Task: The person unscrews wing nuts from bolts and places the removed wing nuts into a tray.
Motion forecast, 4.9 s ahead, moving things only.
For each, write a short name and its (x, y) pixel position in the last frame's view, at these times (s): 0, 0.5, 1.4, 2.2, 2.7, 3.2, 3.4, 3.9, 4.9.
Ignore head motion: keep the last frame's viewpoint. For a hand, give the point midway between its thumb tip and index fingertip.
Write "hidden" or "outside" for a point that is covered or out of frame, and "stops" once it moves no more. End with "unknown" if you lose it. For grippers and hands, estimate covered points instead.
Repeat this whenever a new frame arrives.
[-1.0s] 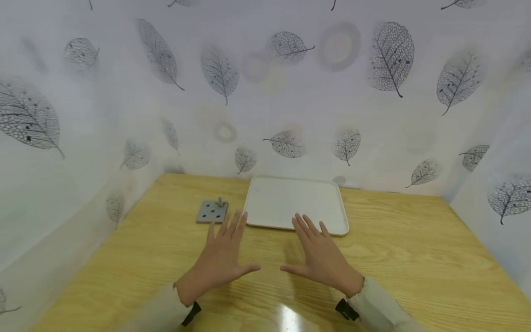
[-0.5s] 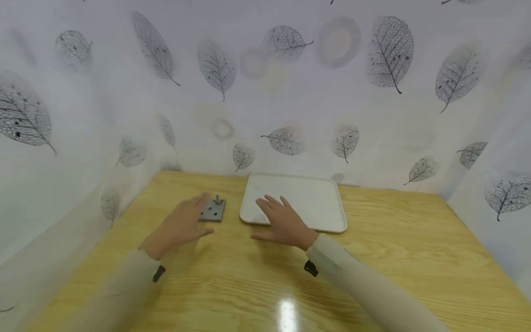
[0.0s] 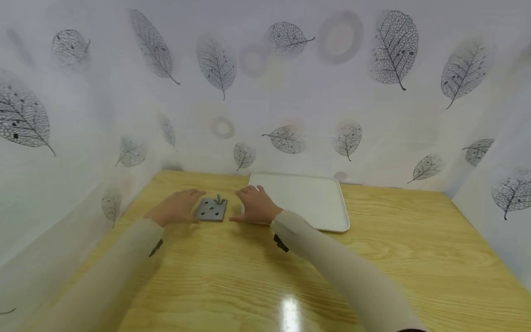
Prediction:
gray perforated plate with bolt: (212, 209) (212, 208) (212, 209) (226, 209) (247, 214) (266, 211) (273, 205) (280, 204) (285, 229)
metal wing nut: (219, 202) (219, 201) (219, 201) (236, 200) (259, 204) (279, 206) (285, 202) (289, 206) (292, 229)
left hand: (202, 207) (206, 211) (207, 212) (221, 210) (240, 215) (271, 206) (276, 198) (286, 210) (292, 237)
right hand: (231, 206) (220, 212) (222, 212) (238, 212) (259, 220) (271, 219) (276, 214) (281, 218) (293, 233)

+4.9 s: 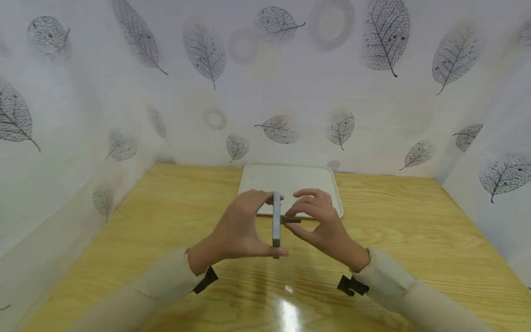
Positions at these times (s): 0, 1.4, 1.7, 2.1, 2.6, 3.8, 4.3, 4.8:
gray perforated plate with bolt: (276, 219) (282, 227) (281, 225) (283, 224) (287, 227) (288, 231) (289, 234) (289, 235)
metal wing nut: (284, 219) (290, 223) (288, 223) (291, 225) hidden hidden (298, 232) (298, 232)
left hand: (285, 227) (285, 237) (284, 237) (287, 237) (291, 238) (292, 244) stops
right hand: (286, 223) (286, 226) (286, 226) (291, 223) (292, 227) (294, 244) (295, 233) (295, 242)

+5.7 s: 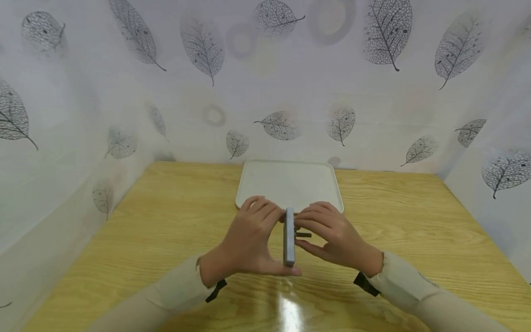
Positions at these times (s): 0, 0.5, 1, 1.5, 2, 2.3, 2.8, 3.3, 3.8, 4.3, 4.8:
gray perforated plate with bolt: (289, 237) (287, 235) (289, 236) (288, 234) (288, 234) (287, 232) (287, 227) (289, 221) (289, 217) (292, 223) (292, 223)
metal wing nut: (297, 231) (295, 233) (297, 234) (297, 233) (296, 232) (295, 230) (296, 230) (297, 221) (297, 218) (300, 222) (300, 222)
left hand: (293, 249) (291, 247) (294, 249) (292, 247) (292, 246) (292, 243) (291, 239) (294, 231) (293, 227) (296, 232) (296, 233)
right hand: (293, 235) (294, 242) (294, 238) (295, 245) (296, 230) (292, 231) (296, 239) (292, 221) (297, 227) (297, 225) (299, 232)

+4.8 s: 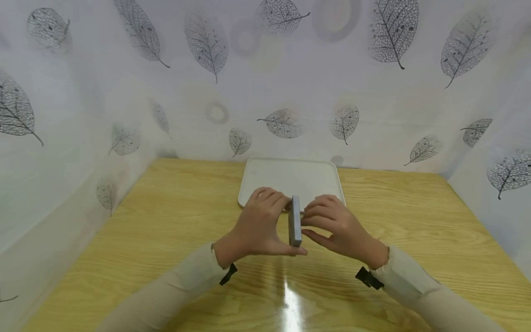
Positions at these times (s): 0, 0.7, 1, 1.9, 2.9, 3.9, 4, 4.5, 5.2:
right hand: (302, 230) (300, 220) (302, 224) (301, 221) (301, 219) (299, 223) (299, 224) (302, 235) (302, 227)

